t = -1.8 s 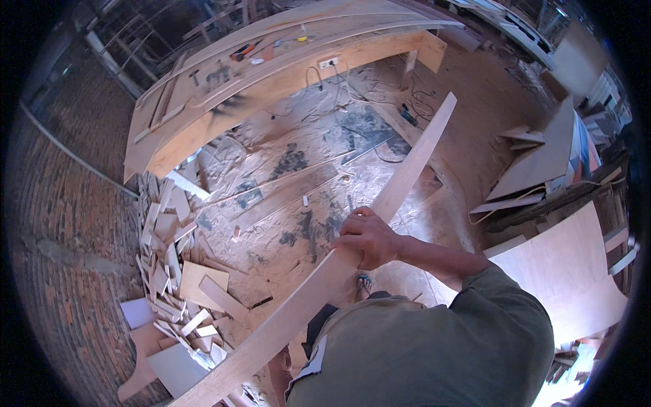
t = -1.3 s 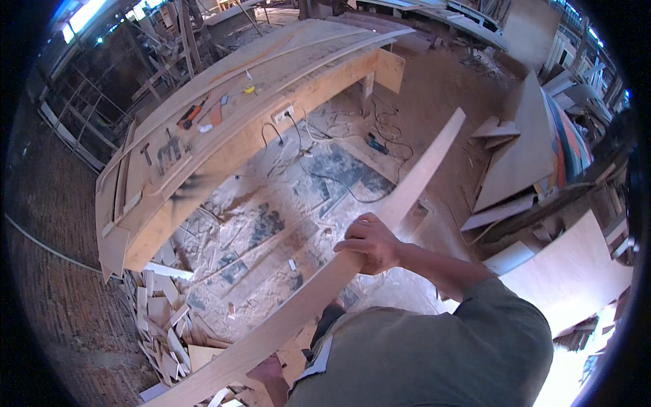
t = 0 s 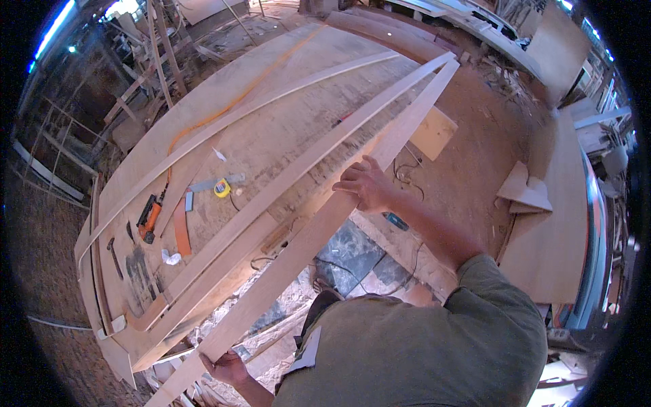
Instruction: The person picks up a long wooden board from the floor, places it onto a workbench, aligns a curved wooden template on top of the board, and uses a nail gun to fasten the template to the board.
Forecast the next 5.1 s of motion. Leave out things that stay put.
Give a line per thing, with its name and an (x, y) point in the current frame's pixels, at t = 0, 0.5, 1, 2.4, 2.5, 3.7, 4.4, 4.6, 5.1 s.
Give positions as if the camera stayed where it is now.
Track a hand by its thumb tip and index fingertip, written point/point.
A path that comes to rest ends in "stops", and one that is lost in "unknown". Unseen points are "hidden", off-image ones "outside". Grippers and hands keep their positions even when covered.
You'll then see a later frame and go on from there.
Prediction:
long pale wooden board: (310, 239) (281, 207) (282, 193) (282, 191) (282, 191) (232, 227) (226, 236) (228, 234) (233, 236)
left hand: (201, 358)/(200, 343) (216, 269)/(224, 260) (264, 212)/(272, 203) (245, 241)/(233, 230) (243, 240)/(231, 229) (174, 329)/(164, 323) (173, 311)/(162, 295) (179, 312)/(168, 295) (179, 309)/(168, 293)
right hand: (358, 204)/(337, 187) (366, 140)/(346, 127) (337, 165)/(309, 152) (350, 138)/(333, 131) (349, 139)/(331, 133) (250, 240)/(237, 231) (228, 255)/(210, 243) (231, 253)/(212, 242) (239, 246)/(220, 238)

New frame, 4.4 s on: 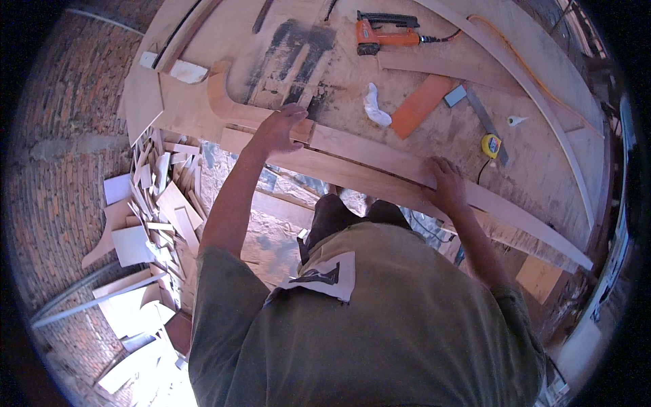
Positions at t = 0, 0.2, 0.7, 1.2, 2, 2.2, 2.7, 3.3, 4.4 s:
long pale wooden board: (453, 185) (453, 183) (448, 184) (442, 181) (486, 204) (488, 208) (487, 200) (445, 180) (443, 179)
curved L-shaped wooden template: (242, 115) (244, 115) (243, 114) (240, 114) (240, 115) (255, 119) (250, 117) (243, 113) (244, 114)
left hand: (296, 144)/(303, 114) (301, 149)/(310, 120) (305, 147)/(314, 120) (309, 153)/(316, 119) (294, 148)/(300, 121) (297, 145)/(298, 122) (300, 127)/(295, 125) (307, 147)/(315, 117) (311, 149)/(318, 121)
right hand: (428, 190)/(430, 161) (430, 190)/(430, 160) (439, 191)/(435, 163) (433, 189)/(431, 161) (504, 218)/(511, 201) (508, 213)/(509, 205) (502, 204)/(503, 204) (399, 183)/(404, 156) (391, 172)/(390, 149)

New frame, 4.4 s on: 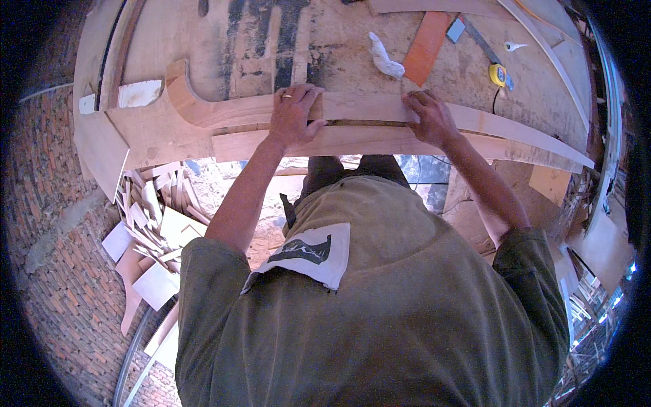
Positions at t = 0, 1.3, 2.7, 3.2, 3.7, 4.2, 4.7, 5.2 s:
long pale wooden board: (468, 119) (484, 125) (474, 124) (465, 125) (468, 116) (476, 122) (479, 123) (493, 125)
curved L-shaped wooden template: (229, 112) (228, 115) (217, 120) (225, 111) (224, 117) (231, 110) (248, 104) (205, 113)
left hand: (319, 122)/(320, 89) (314, 122)/(315, 85) (314, 121)/(312, 96) (317, 113)/(306, 77) (189, 87)/(163, 92) (194, 83)/(172, 87) (234, 71)/(202, 65) (285, 110)/(276, 87)
right hand: (412, 122)/(406, 98) (402, 121)/(397, 101) (393, 137)/(381, 106) (353, 114)/(350, 99) (352, 118)/(344, 102) (356, 120)/(347, 104) (352, 118)/(345, 104) (435, 124)/(433, 98)

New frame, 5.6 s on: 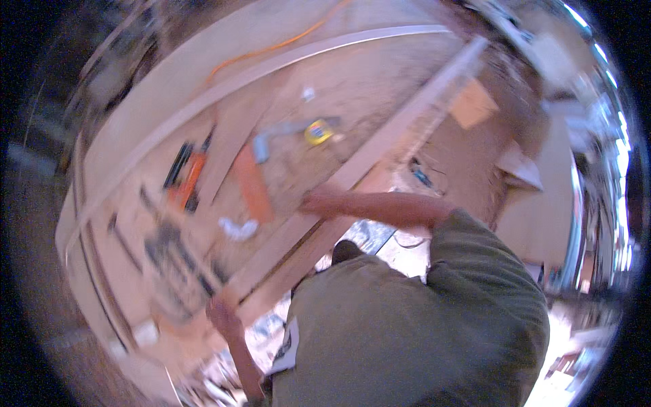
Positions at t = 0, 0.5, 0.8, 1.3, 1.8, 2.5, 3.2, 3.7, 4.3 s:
long pale wooden board: (361, 163) (332, 187) (330, 187) (352, 165) (370, 145) (390, 144) (359, 176) (332, 198) (327, 203)
curved L-shaped wooden template: (193, 330) (196, 322) (196, 323) (202, 319) (196, 323) (196, 324) (203, 326) (197, 322) (197, 319)
left hand: (231, 303)/(221, 295) (231, 308)/(220, 295) (236, 304)/(220, 295) (252, 288)/(221, 285) (243, 298)/(217, 288) (246, 291)/(207, 286) (251, 296)/(223, 293) (248, 294)/(222, 284) (246, 294)/(227, 280)
right hand: (324, 212)/(307, 207) (328, 194)/(318, 189) (327, 209)/(307, 192) (332, 210)/(309, 192) (378, 128)/(370, 123) (400, 134)/(386, 127) (346, 203)/(328, 189) (294, 252)/(272, 247) (286, 254)/(268, 247)

